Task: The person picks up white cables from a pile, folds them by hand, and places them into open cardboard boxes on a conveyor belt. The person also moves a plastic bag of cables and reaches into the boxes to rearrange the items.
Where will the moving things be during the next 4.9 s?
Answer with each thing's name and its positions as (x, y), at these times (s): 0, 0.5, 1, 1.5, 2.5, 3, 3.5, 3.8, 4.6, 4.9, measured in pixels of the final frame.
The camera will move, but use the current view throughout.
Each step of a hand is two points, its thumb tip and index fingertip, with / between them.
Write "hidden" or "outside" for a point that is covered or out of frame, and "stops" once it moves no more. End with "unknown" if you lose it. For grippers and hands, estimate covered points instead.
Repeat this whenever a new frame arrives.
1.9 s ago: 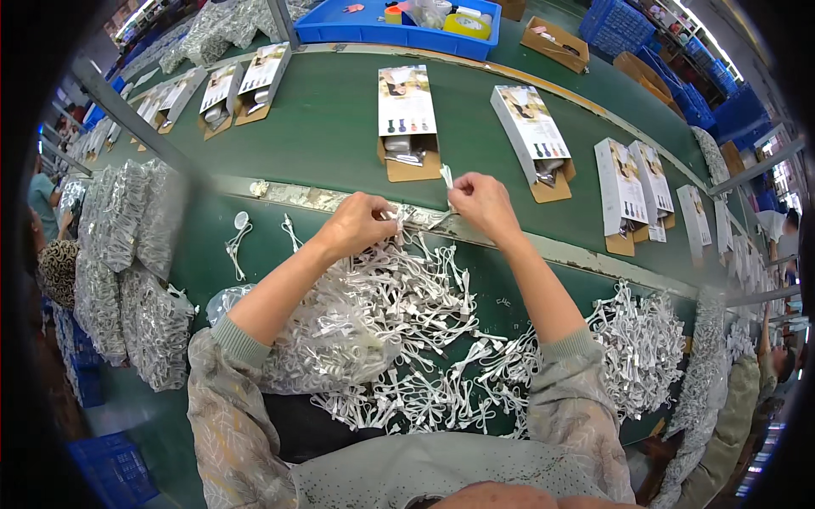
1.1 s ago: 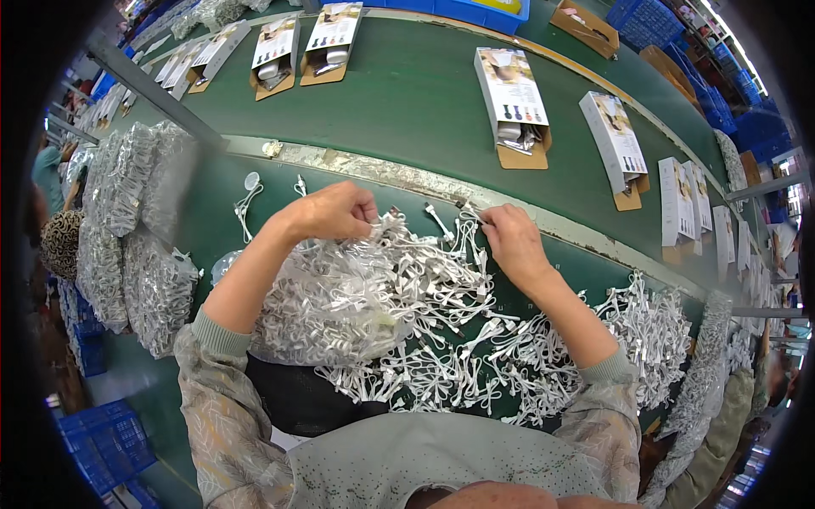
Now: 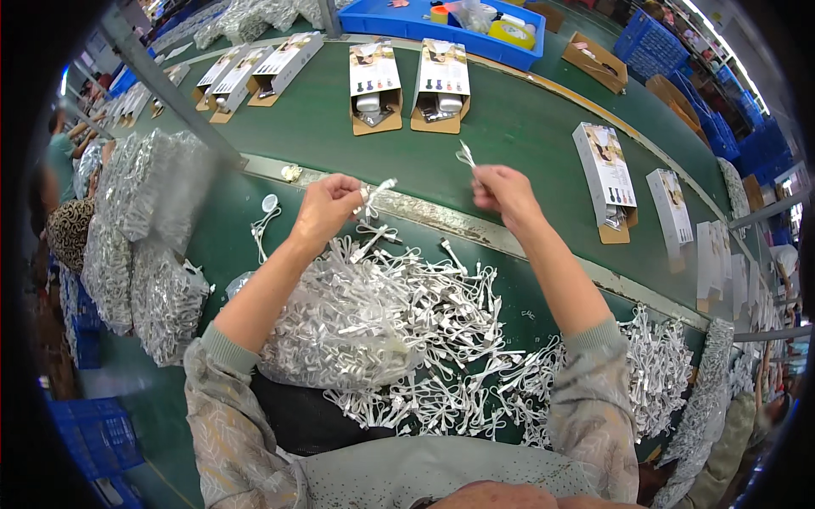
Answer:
folded white cable: (374, 197) (417, 118) hidden hidden hidden hidden hidden hidden hidden hidden
folded white cable: (466, 157) (473, 120) hidden hidden hidden hidden hidden hidden hidden hidden
folded white cable: hidden hidden (369, 222) (358, 149) (399, 137) (420, 131) hidden hidden hidden hidden
folded white cable: hidden hidden hidden hidden hidden hidden (439, 253) (446, 259) (485, 139) (512, 142)
left hand: (363, 193)/(362, 191) (413, 126)/(412, 124) (353, 214)/(377, 204) (353, 163)/(344, 167) (358, 242)/(354, 243) (420, 137)/(416, 134) (420, 244)/(423, 241) (430, 252)/(441, 243) (473, 147)/(473, 142) (504, 145)/(504, 148)
right hand: (475, 171)/(474, 177) (475, 129)/(473, 130) (503, 240)/(504, 240) (504, 244)/(505, 243) (500, 238)/(503, 236) (497, 235)/(501, 235) (496, 234)/(502, 235) (495, 230)/(501, 230) stops

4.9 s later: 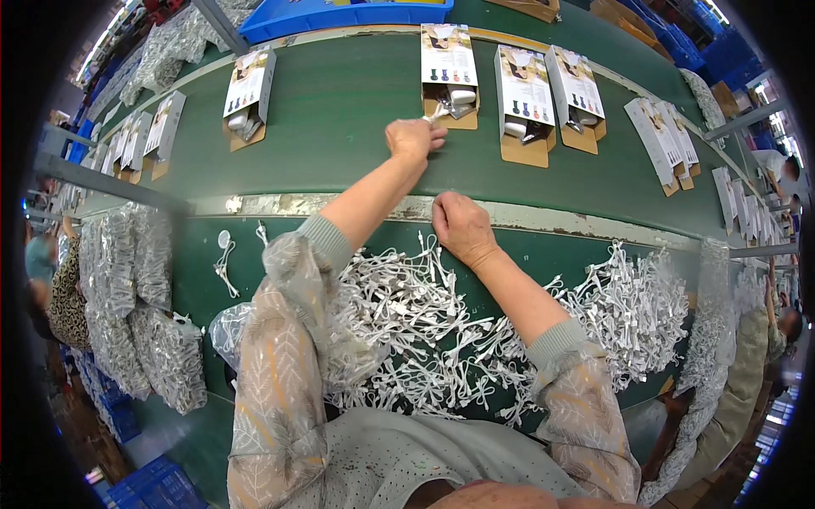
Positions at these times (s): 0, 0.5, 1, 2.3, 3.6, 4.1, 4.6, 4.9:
folded white cable: hidden hidden (432, 265) (459, 121) hidden hidden hidden hidden
folded white cable: hidden hidden hidden hidden hidden (340, 165) (370, 125) (398, 124)
left hand: (430, 119)/(432, 121) (484, 107)/(484, 103) (419, 254)/(440, 247) (396, 178)/(424, 167) (384, 239)/(409, 235) (324, 184)/(324, 192) (368, 135)/(370, 142) (402, 135)/(401, 147)

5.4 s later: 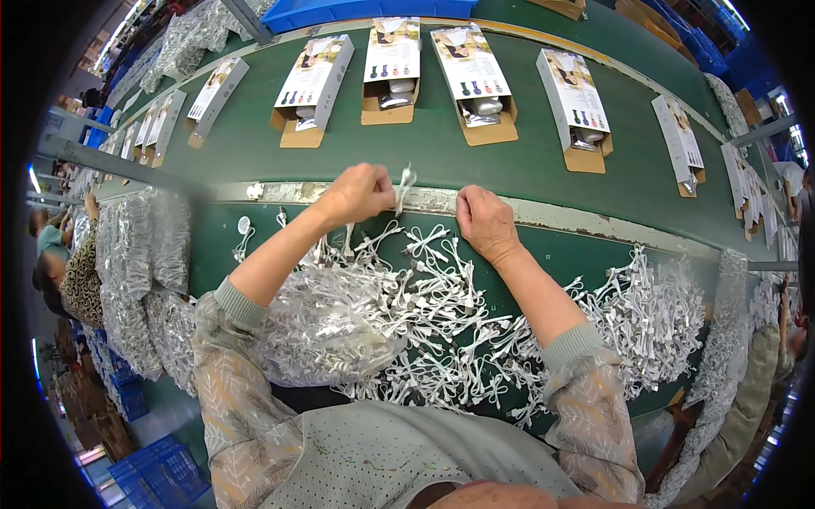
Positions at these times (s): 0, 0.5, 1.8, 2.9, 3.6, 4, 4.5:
folded white cable: (405, 187) (433, 97) (554, 112) hidden hidden hidden hidden
folded white cable: hidden hidden hidden hidden (403, 226) (340, 124) hidden
left hand: (389, 195)/(382, 196) (427, 124)/(422, 116) (453, 118)/(450, 119) (368, 112)/(364, 112) (380, 232)/(377, 228) (333, 134)/(329, 134) (318, 198)/(337, 188)

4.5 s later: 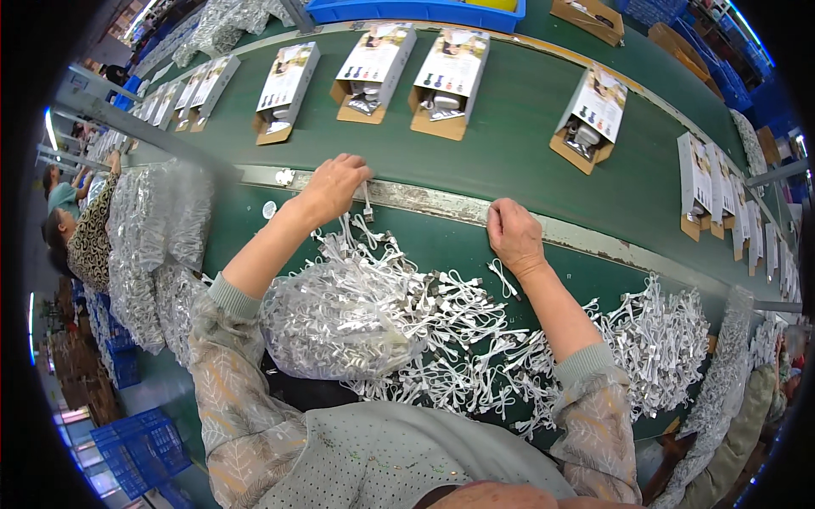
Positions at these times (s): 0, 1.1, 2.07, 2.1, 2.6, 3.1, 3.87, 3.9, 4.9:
clear plastic bag of cables: (334, 323) (334, 323) (334, 323) (334, 323) (334, 323) (255, 308) (182, 326) (186, 324) (143, 263)
folded white cable: hidden hidden hidden hidden (395, 254) (404, 264) (375, 175) (373, 172) (446, 107)
left hand: (344, 184)/(363, 177) (451, 192)/(454, 185) (429, 131)/(426, 129) (437, 136)/(435, 131) (365, 262)/(382, 231) (244, 317)/(234, 287) (172, 264)/(173, 262) (179, 261)/(180, 259) (153, 308)/(152, 291)
right hand: (495, 211)/(498, 210) (473, 198)/(478, 197) (480, 194)/(483, 194) (482, 193)/(486, 192) (420, 258)/(428, 242) (429, 261)/(435, 256) (403, 196)/(410, 202) (402, 190)/(408, 197) (369, 222)/(356, 208)

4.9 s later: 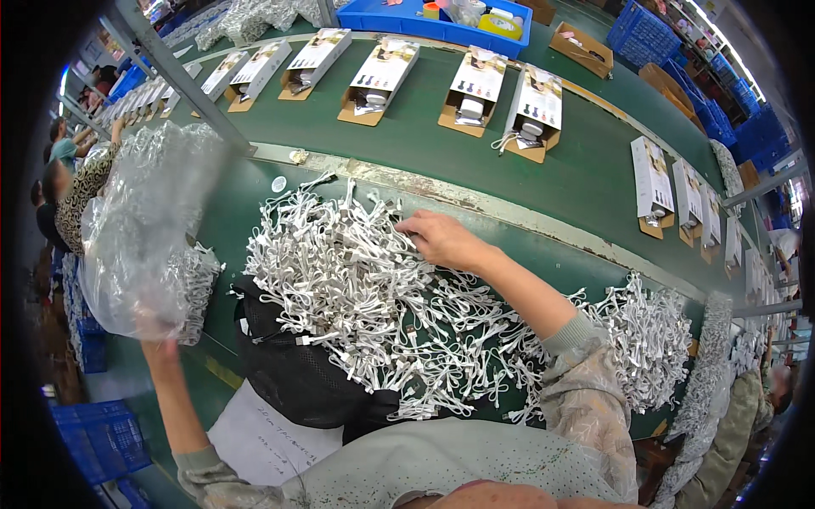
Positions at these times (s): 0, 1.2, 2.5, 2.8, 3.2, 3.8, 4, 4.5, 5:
folded white cable: (400, 227) (555, 126) hidden hidden hidden hidden hidden hidden hidden
folded white cable: hidden hidden (467, 249) (498, 174) (522, 118) hidden hidden hidden hidden
folded white cable: hidden hidden hidden (479, 290) (579, 208) (632, 186) hidden hidden hidden
folded white cable: hidden hidden hidden hidden hidden hidden (570, 268) (538, 236) (502, 127)
left hand: (144, 304)/(143, 284) (381, 210)/(387, 200) (450, 248)/(446, 244) (492, 184)/(480, 185) (522, 129)/(519, 124) (548, 242)/(556, 239) (558, 269)/(567, 260) (526, 238)/(519, 233) (497, 136)/(490, 135)
right hand: (417, 238)/(402, 222) (546, 128)/(549, 132) (498, 292)/(499, 289) (490, 314)/(489, 298) (584, 226)/(584, 232) (635, 188)/(638, 192) (622, 205)/(623, 204) (589, 271)/(590, 273) (580, 151)/(582, 156)

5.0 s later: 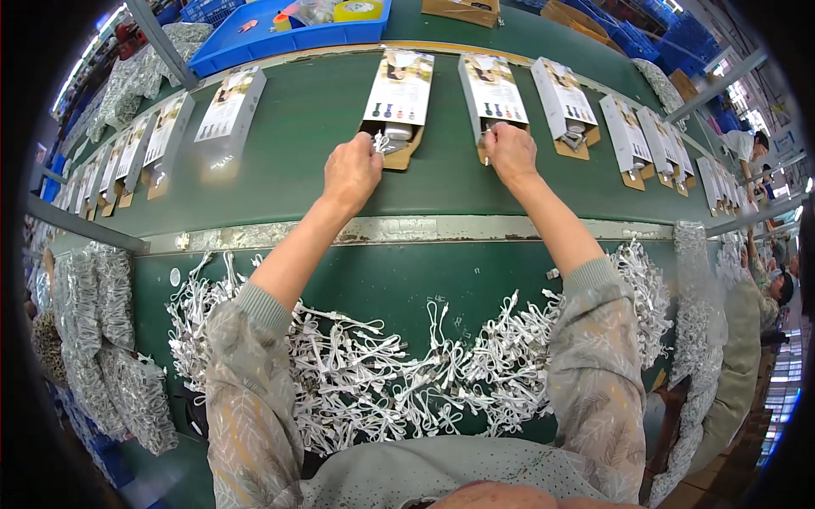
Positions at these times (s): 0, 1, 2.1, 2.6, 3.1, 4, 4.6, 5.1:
folded white cable: hidden (402, 270) (309, 152) (352, 134) (352, 134) hidden hidden hidden
folded white cable: hidden (457, 332) (416, 139) hidden hidden hidden hidden hidden
folded white cable: hidden hidden (450, 307) (448, 302) (441, 194) hidden hidden hidden
folded white cable: hidden hidden hidden hidden (435, 318) (352, 162) hidden hidden
folded white cable: hidden hidden hidden hidden hidden (390, 332) (374, 301) (335, 241)
folded white cable: hidden hidden (445, 344) (445, 344) (445, 344) (445, 344) (438, 320) (339, 182)
left hand: (377, 154)/(369, 156) (385, 280)/(378, 278) (309, 166)/(300, 169) (406, 287)/(412, 277) (411, 312)/(410, 310) (345, 169)/(338, 151) (340, 302)/(339, 296) (320, 266)/(319, 268)
right hand: (489, 133)/(495, 137) (479, 317)/(479, 312) (406, 153)/(411, 172) (464, 293)/(456, 279) (450, 214)/(446, 221) (402, 137)/(405, 158) (478, 315)/(479, 306) (362, 194)/(360, 200)

